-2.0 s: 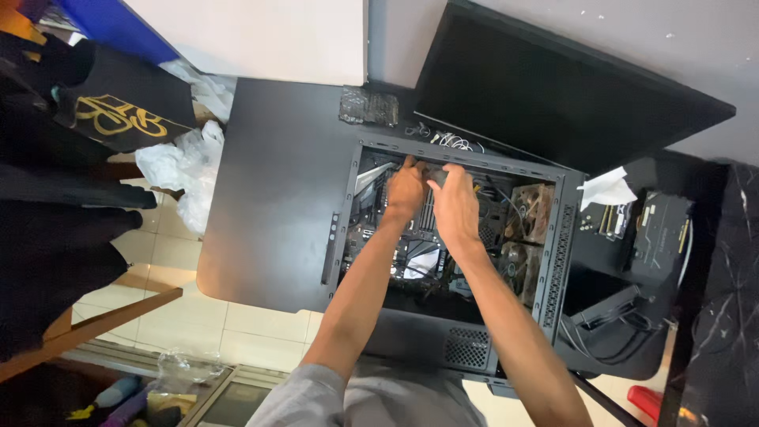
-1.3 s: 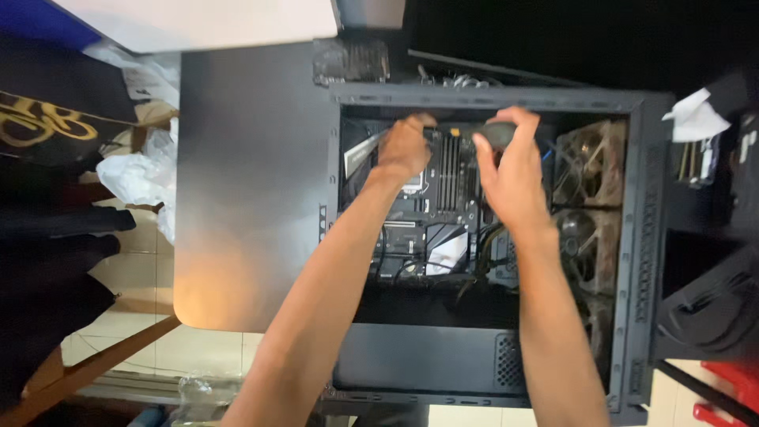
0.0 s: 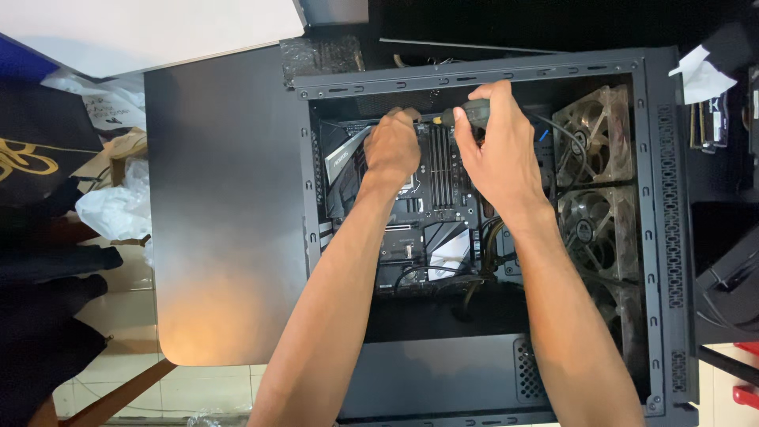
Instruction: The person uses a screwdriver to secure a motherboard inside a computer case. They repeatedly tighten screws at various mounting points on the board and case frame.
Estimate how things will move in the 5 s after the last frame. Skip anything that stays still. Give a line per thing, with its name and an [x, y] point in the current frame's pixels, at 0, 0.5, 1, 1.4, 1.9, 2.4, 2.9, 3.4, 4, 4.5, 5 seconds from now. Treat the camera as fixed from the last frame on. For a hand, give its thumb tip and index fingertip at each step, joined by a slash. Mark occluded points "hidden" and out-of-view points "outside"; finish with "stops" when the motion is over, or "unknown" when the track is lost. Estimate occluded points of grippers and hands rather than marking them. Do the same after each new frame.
dark green screwdriver with yellow collar: [455, 116] [455, 118] [446, 113] [435, 113] [442, 114] [448, 112] [446, 117] [448, 111] [438, 119] [435, 123] [445, 118]
left hand: [401, 139]/[420, 121] [404, 122]/[411, 128] [408, 118]/[415, 127] [409, 124]/[415, 132] [405, 127]/[419, 130] [411, 126]/[412, 120] [414, 125]/[414, 124] [403, 128]/[408, 129] stops
right hand: [460, 113]/[475, 99] [462, 110]/[469, 98] [432, 117]/[453, 88] [426, 120]/[444, 81] [435, 118]/[449, 93] [436, 112]/[450, 95] [442, 114]/[446, 99] [430, 110]/[454, 95] [422, 118]/[441, 102] [442, 131]/[438, 113] [436, 116]/[451, 103]

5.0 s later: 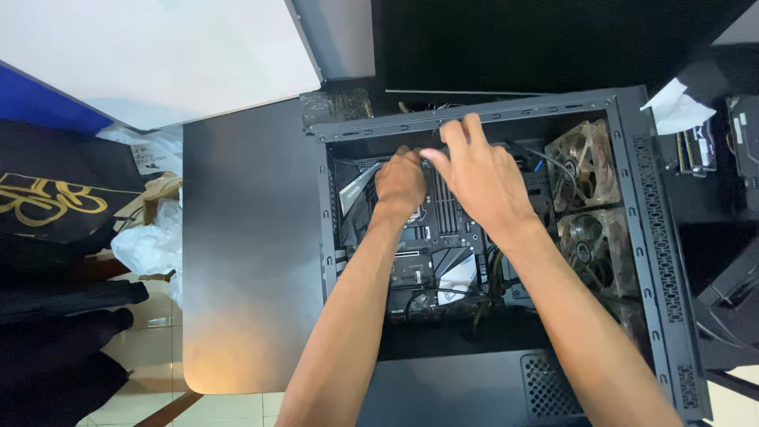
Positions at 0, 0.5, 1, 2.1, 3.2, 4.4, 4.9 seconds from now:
dark green screwdriver with yellow collar: [442, 154] [446, 159] [455, 163] [515, 152] [468, 171] [464, 171] [459, 169]
left hand: [411, 167]/[419, 159] [412, 165]/[428, 159] [415, 167]/[426, 161] [422, 150]/[423, 154] [409, 181]/[419, 157] stops
right hand: [434, 152]/[446, 141] [442, 165]/[448, 146] [449, 166]/[448, 163] [517, 153]/[526, 154] [468, 175]/[475, 163] [465, 171]/[475, 162] [460, 171]/[471, 161]

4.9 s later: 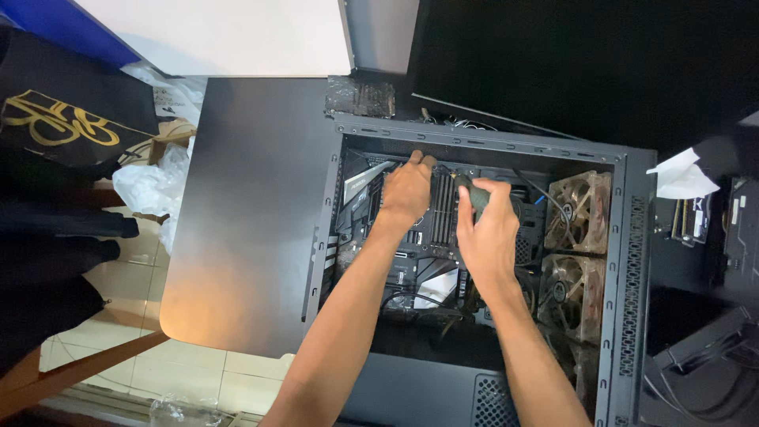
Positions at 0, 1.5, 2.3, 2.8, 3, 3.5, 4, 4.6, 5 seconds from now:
dark green screwdriver with yellow collar: [466, 187] [479, 176] [461, 184] [464, 182] [464, 183] [453, 167] stops
left hand: [419, 186]/[432, 166] [418, 189]/[432, 167] [417, 186]/[433, 166] [419, 182]/[432, 169] [420, 184]/[433, 168] [427, 176]/[434, 169] [432, 173]/[430, 173] [426, 181]/[430, 184] [432, 171]/[435, 174]
right hand: [467, 190]/[479, 183] [492, 169]/[501, 172] [455, 179]/[468, 178] [469, 181]/[481, 181] [460, 180]/[475, 178] [452, 176]/[466, 158] [451, 174]/[458, 155] [438, 171]/[450, 137] [447, 181]/[458, 132]

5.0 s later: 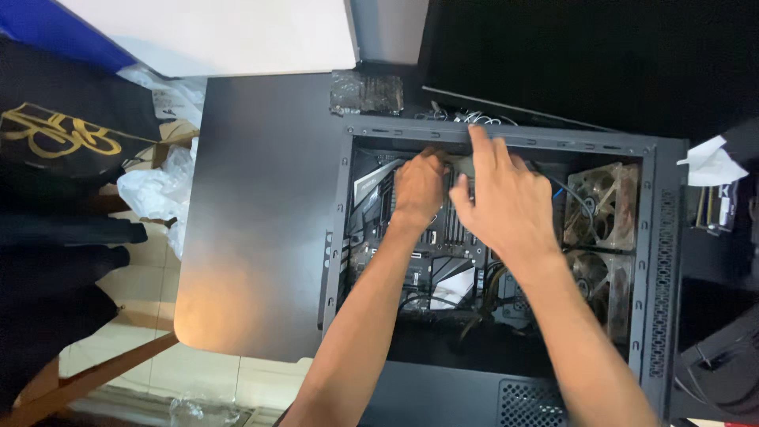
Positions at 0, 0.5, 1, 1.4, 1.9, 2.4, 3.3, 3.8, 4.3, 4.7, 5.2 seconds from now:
dark green screwdriver with yellow collar: [461, 165] [469, 164] [470, 164] [468, 168] [468, 169] [476, 166] [477, 173] [481, 179] [485, 180] [486, 185] [520, 183]
right hand: [461, 180]/[472, 129] [462, 159]/[469, 131] [469, 178]/[483, 123] [451, 172]/[470, 127] [460, 171]/[455, 140] [458, 160]/[503, 138] [473, 177]/[483, 161] [477, 187]/[481, 165] [482, 185]/[482, 176] [480, 191]/[477, 186] [518, 191]/[528, 186]

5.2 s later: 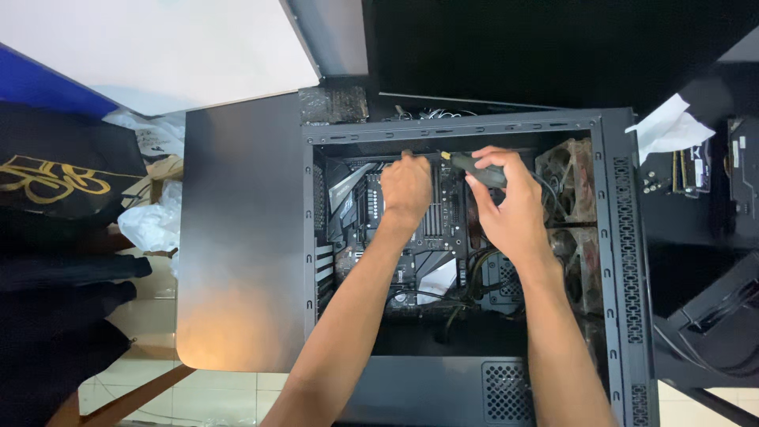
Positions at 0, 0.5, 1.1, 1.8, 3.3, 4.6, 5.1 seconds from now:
dark green screwdriver with yellow collar: [471, 167] [477, 162] [481, 160] [477, 167] [431, 174] [446, 170] [460, 163]
left hand: [415, 176]/[418, 173] [410, 164]/[411, 163] [412, 162]/[419, 166] [402, 175]/[412, 170] [403, 178]/[416, 157] stops
right hand: [471, 175]/[478, 168] [476, 170]/[488, 164] [481, 165]/[490, 159] [476, 169]/[487, 154] [429, 181]/[442, 167] [440, 176]/[458, 165] [455, 169]/[474, 159]

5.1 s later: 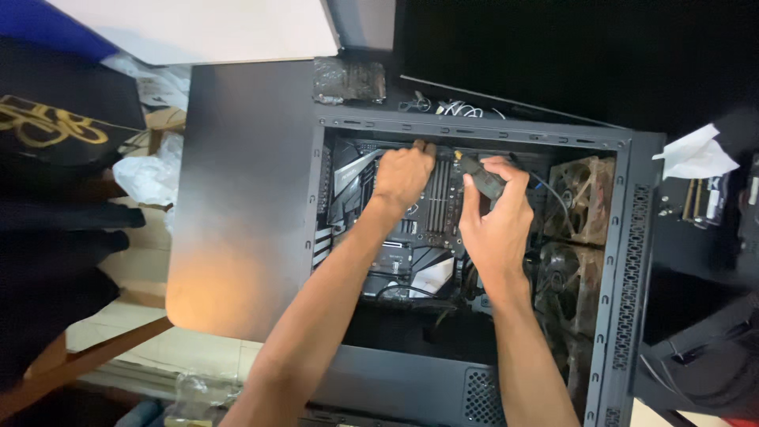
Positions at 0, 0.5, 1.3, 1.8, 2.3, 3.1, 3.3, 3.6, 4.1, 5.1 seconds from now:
dark green screwdriver with yellow collar: [476, 171] [494, 174] [513, 194] [495, 193] [490, 195] [489, 188] [488, 194] [463, 175] [414, 140] [377, 146]
left hand: [416, 162]/[428, 155] [404, 209]/[401, 190] [407, 170]/[412, 148] [413, 173]/[422, 149] [414, 167]/[420, 153] [412, 172]/[422, 152] [412, 177]/[426, 151] [375, 193]/[358, 156] [368, 200]/[349, 161] [379, 212]/[352, 165]
right hand: [470, 176]/[491, 169] [480, 176]/[503, 165] [505, 185]/[523, 175] [484, 188]/[500, 178] [480, 190]/[496, 179] [482, 182]/[497, 173] [479, 186]/[495, 178] [452, 175]/[467, 157] [407, 156]/[416, 120] [378, 154]/[384, 127]

